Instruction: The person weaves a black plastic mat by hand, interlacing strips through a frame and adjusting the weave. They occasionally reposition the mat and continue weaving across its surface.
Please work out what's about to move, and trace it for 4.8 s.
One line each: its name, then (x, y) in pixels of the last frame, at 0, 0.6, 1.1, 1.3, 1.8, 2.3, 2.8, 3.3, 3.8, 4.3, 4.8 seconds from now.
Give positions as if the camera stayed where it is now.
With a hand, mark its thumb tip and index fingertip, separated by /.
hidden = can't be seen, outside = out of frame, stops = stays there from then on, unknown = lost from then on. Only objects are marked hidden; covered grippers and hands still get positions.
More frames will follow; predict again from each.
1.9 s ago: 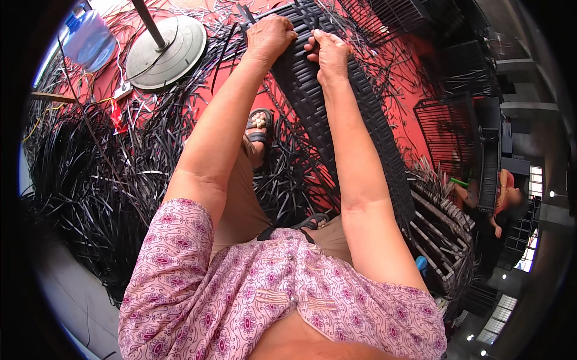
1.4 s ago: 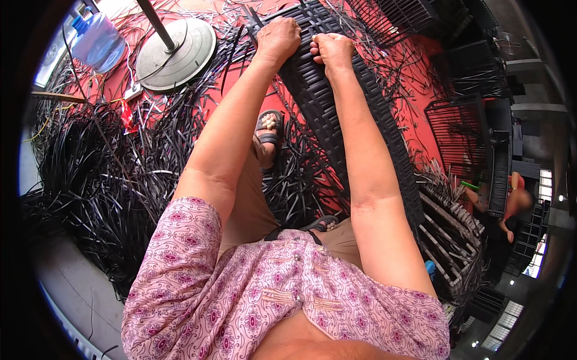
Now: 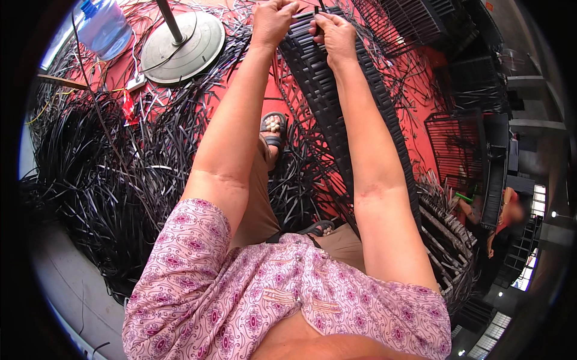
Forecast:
black woven plastic mat on a metal frame: (341, 106) (341, 106) (338, 106) (336, 106) (344, 112) (356, 162) (350, 152) (353, 156) (347, 153) (347, 153) (351, 158)
left hand: (298, 7)/(297, 7) (298, 18)/(295, 18) (296, 20)/(291, 22) (292, 20)/(290, 18) (292, 8)/(285, 7) (270, 3)/(266, 3) (231, 18)/(235, 22) (236, 39)/(231, 41) (231, 40)/(226, 44) (221, 36)/(218, 43) (238, 45)/(234, 47)
right hand: (317, 17)/(313, 16) (308, 26)/(308, 29) (306, 25)/(307, 30) (301, 26)/(310, 30) (375, 87)/(382, 78) (414, 238)/(411, 236) (426, 211)/(423, 207) (421, 241)/(421, 242) (406, 235)/(406, 232) (407, 234)/(405, 232) (405, 239)/(404, 236)

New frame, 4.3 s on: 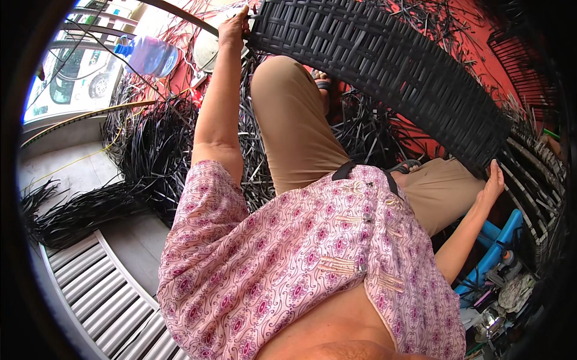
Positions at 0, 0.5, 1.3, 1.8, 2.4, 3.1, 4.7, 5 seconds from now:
black woven plastic mat on a metal frame: (392, 61) (400, 66) (397, 72) (400, 74) (397, 68) (397, 67) (402, 75) (413, 81)
left hand: (242, 10)/(243, 16) (256, 9)/(256, 13) (240, 28)/(244, 28) (239, 26)/(239, 29) (318, 58)/(319, 38) (371, 87)/(367, 54) (373, 71)/(369, 49) (369, 64)/(363, 41)
right hand: (494, 161)/(493, 160) (494, 169)/(493, 167) (486, 179)/(487, 177) (487, 174)/(485, 175) (425, 120)/(443, 102) (381, 110)/(394, 85) (402, 106)/(421, 91) (414, 119)/(435, 107)

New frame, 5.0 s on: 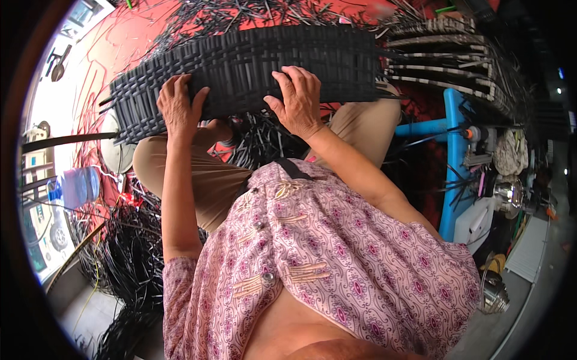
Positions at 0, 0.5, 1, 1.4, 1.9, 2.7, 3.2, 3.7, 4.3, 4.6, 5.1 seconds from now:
black woven plastic mat on a metal frame: (245, 70) (249, 67) (257, 66) (249, 69) (251, 67) (244, 69) (239, 64) (236, 73) (246, 70) (242, 77) (240, 72)
left hand: (205, 88)/(188, 74) (203, 88)/(187, 73) (206, 94)/(190, 79) (255, 117)/(248, 92) (263, 118)/(261, 89) (264, 117)/(261, 92) unknown
right hand: (270, 97)/(278, 73) (304, 82)/(319, 65) (318, 105)/(330, 81) (326, 111)/(340, 87) (307, 112)/(322, 83) (305, 111)/(313, 85) (303, 110)/(310, 85) (308, 109)/(315, 87) (311, 108)/(320, 84) (307, 110)/(313, 86) (306, 106)/(317, 81)

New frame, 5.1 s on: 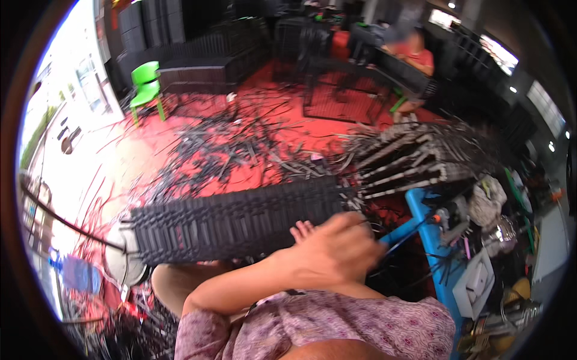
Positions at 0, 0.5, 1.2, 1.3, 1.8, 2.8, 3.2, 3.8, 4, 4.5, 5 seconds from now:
left hand: (352, 256)/(372, 239) (282, 259)/(275, 238) (279, 257)/(273, 238) stops

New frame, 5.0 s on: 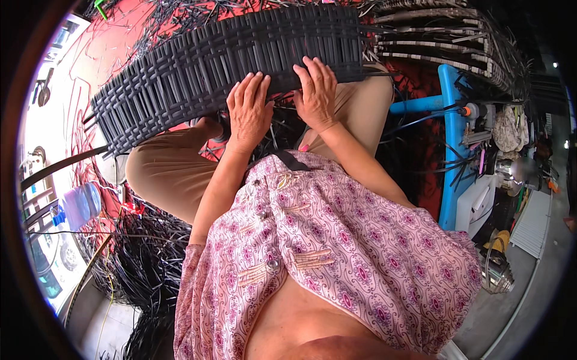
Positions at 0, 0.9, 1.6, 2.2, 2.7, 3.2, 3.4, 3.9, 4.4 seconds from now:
black woven plastic mat on a metal frame: (221, 65) (207, 60) (207, 62) (212, 63) (222, 63) (219, 61) (220, 50) (210, 34) (206, 34)
left hand: (270, 103)/(267, 75) (272, 87)/(274, 67) (210, 106)/(181, 86) (147, 127)/(135, 121) (110, 139)/(111, 139) (109, 129)/(111, 123) (109, 118)/(110, 113) (109, 102)/(107, 91) (113, 88)/(115, 78)
right hand: (301, 88)/(298, 64) (335, 74)/(344, 52) (334, 73)/(344, 53) (333, 76)/(343, 54) (330, 80)/(339, 57) (348, 39)/(358, 42) (343, 31)/(351, 41) (344, 9)/(354, 18) (352, 9)/(367, 13)

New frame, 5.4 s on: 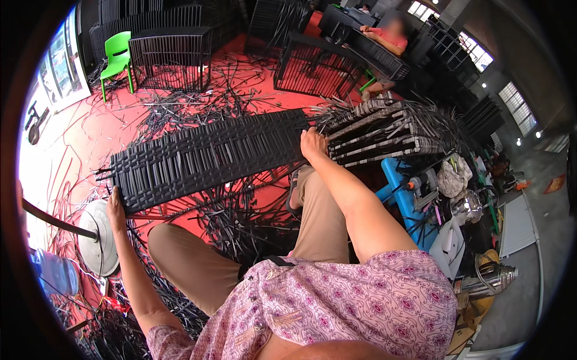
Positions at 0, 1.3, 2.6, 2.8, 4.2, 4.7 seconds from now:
black woven plastic mat on a metal frame: (210, 156) (219, 164) (217, 167) (211, 170) (223, 170) (221, 170)
left hand: (115, 189)/(118, 188) (111, 220)/(113, 215) (114, 222)/(110, 212) (115, 222)/(106, 218) (259, 172)/(244, 153) (278, 162)/(266, 146)
right hand: (305, 131)/(312, 135) (303, 136)/(309, 139) (307, 135)/(313, 138) (309, 138)/(316, 132) (246, 197)/(245, 177) (252, 195)/(249, 174)

